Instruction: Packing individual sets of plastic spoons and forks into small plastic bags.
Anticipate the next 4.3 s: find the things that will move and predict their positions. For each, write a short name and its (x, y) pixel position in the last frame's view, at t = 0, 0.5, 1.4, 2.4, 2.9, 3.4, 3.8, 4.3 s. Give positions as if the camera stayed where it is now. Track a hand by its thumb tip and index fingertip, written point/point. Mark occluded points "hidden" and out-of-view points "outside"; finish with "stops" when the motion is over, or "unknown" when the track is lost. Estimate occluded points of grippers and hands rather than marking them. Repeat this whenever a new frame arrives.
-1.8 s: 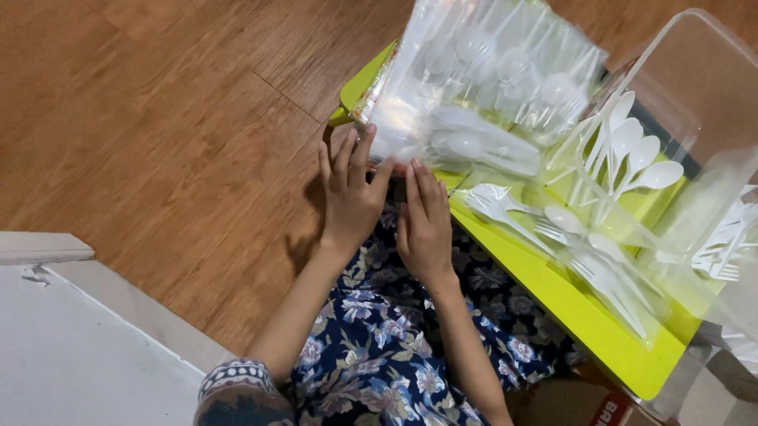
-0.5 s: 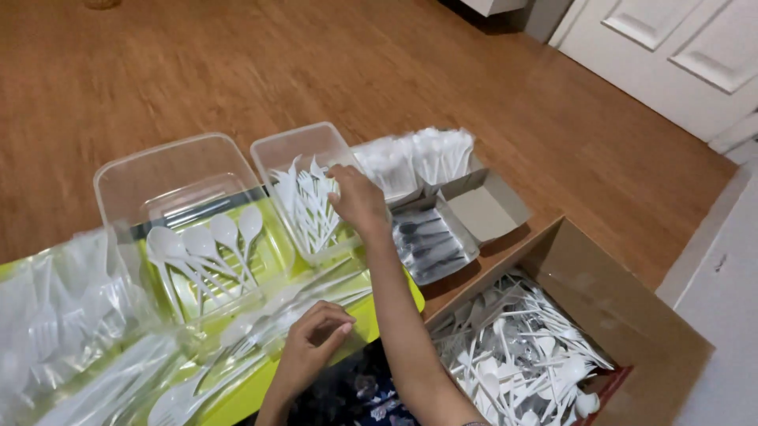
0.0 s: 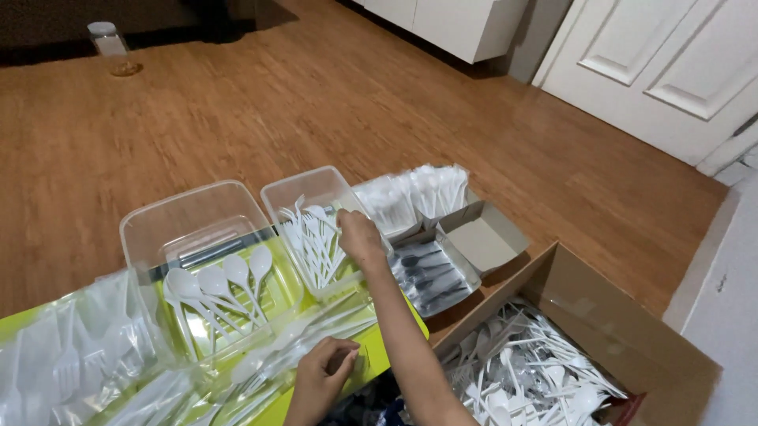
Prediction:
small clear plastic bag: hidden (358, 363) (360, 371) (364, 385) (359, 384) (353, 389) (356, 390) (348, 395)
white plastic fork: hidden (380, 302) (380, 303) (365, 334) (373, 338) (362, 371) (367, 368) (360, 378)
left hand: (353, 357)/(357, 353) (361, 361)/(359, 349) (357, 359)/(357, 352) (354, 361)/(355, 353) (354, 360)/(354, 352) (356, 360)/(354, 342) (351, 355)/(351, 337) (339, 360)/(344, 346)
right hand: (352, 233)/(341, 225) (375, 321)/(375, 309) (370, 336)/(368, 324) (362, 350)/(373, 318) (374, 347)/(391, 288) (382, 328)/(384, 320) (341, 303)/(345, 286) (241, 301)/(219, 264)

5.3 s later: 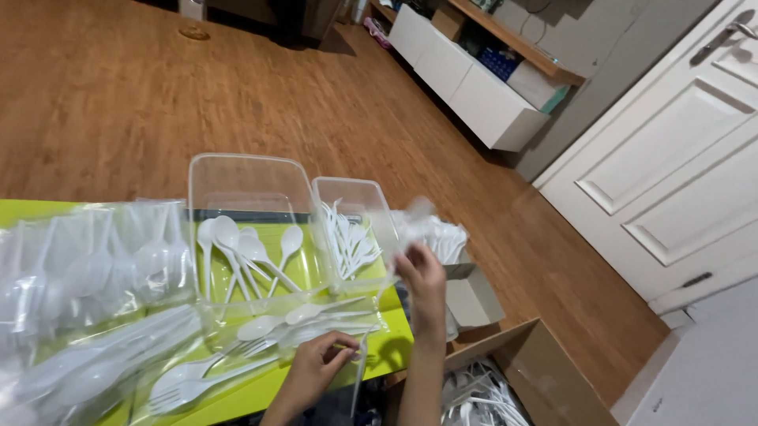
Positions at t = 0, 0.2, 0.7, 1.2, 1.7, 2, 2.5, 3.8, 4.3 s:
small clear plastic bag: (346, 385) (352, 387) (348, 389) (354, 389) (343, 404) (346, 387) (355, 392) (465, 315) (445, 293)
white plastic fork: (358, 376) (361, 378) (359, 375) (365, 373) (366, 383) (360, 383) (355, 385) (461, 320) (445, 296)
white plastic spoon: (410, 231) (411, 304) (410, 313) (391, 311) (381, 329) (355, 362) (353, 371) (464, 312) (447, 291)
small cardboard tray of bagged black cutlery: (433, 303) (433, 303) (433, 303) (433, 303) (433, 303) (433, 303) (433, 303) (433, 303) (415, 292)
left hand: (352, 355)/(357, 352) (353, 354)/(357, 349) (356, 354)/(356, 348) (359, 350)/(358, 346) (364, 368)/(365, 351) (362, 362)/(358, 321) (360, 345)/(363, 339) (476, 347)/(475, 318) (408, 326)/(379, 329)
right hand: (393, 261)/(397, 246) (402, 305)/(404, 298) (406, 319)/(400, 313) (378, 328)/(387, 309) (390, 326)/(400, 303) (384, 341)/(374, 326) (366, 343)/(374, 342) (473, 330)/(466, 318) (445, 296)/(452, 295)

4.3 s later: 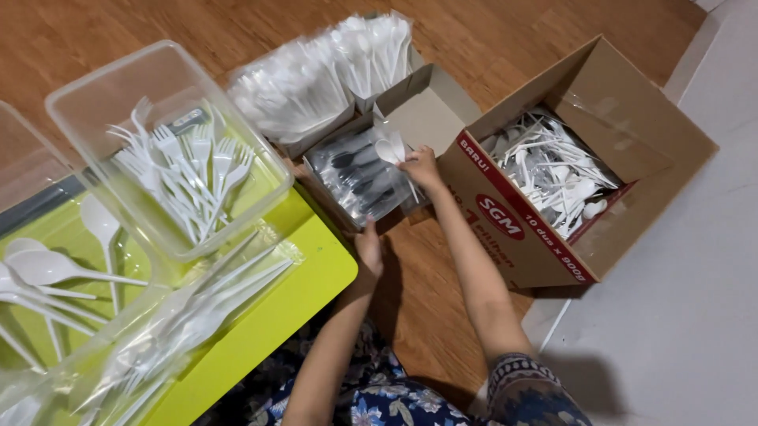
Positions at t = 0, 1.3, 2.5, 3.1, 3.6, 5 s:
small clear plastic bag: (396, 160) (471, 122) outside (295, 391) (277, 357) outside
white plastic fork: (397, 163) hidden outside (306, 394) (289, 360) outside
white plastic spoon: (397, 156) (467, 132) outside outside outside outside
small cardboard tray of bagged black cutlery: (361, 174) (402, 136) outside outside outside outside
left hand: (366, 218)/(341, 232) (368, 266)/(336, 214) outside outside outside outside
right hand: (396, 163)/(405, 157) (474, 158)/(487, 147) outside (319, 369)/(308, 356) (291, 328)/(282, 303) (266, 421)/(272, 373)

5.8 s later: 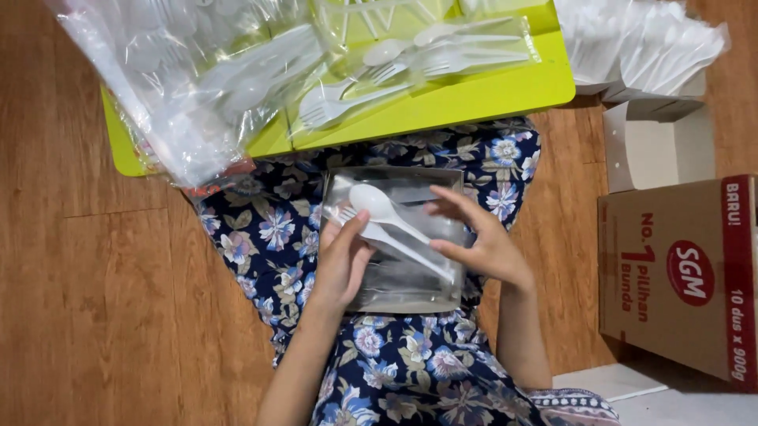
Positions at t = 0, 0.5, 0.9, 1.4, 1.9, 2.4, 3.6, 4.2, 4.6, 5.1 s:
small clear plastic bag: (391, 233) (401, 203) (399, 189) stops
white plastic fork: (388, 241) (400, 212) (400, 197) stops
white plastic spoon: (388, 214) (394, 199) (392, 186) (391, 180) stops
bagged white spoon and fork set: (464, 31) (464, 31) (464, 31) (464, 31) (502, 89) (470, 136) (397, 208) stops
bagged white spoon and fork set: (474, 59) (474, 59) (474, 59) (474, 59) (502, 108) (474, 159) (393, 251) (394, 262) (394, 278) (394, 278)
bagged white spoon and fork set: (397, 57) (397, 57) (397, 57) (397, 57) (397, 57) (397, 57) (397, 57) (397, 57) (415, 113) (399, 219)
left hand: (363, 215)/(357, 200) (361, 180)/(360, 167) (378, 210)/(347, 177) (350, 209)/(344, 177) (382, 154)/(373, 108) (400, 162)/(415, 146) (374, 252)/(368, 216) (365, 262)/(348, 232) (385, 226)/(389, 201) (339, 202)/(388, 189)
right hand: (428, 246)/(433, 189) (445, 188)/(450, 149) (432, 223)/(433, 187) (447, 118)/(453, 77) (478, 130)/(467, 75) (464, 140)/(450, 118) (387, 279)/(425, 208) (419, 268)/(419, 246) (410, 154)/(406, 88) (400, 253)/(399, 214)

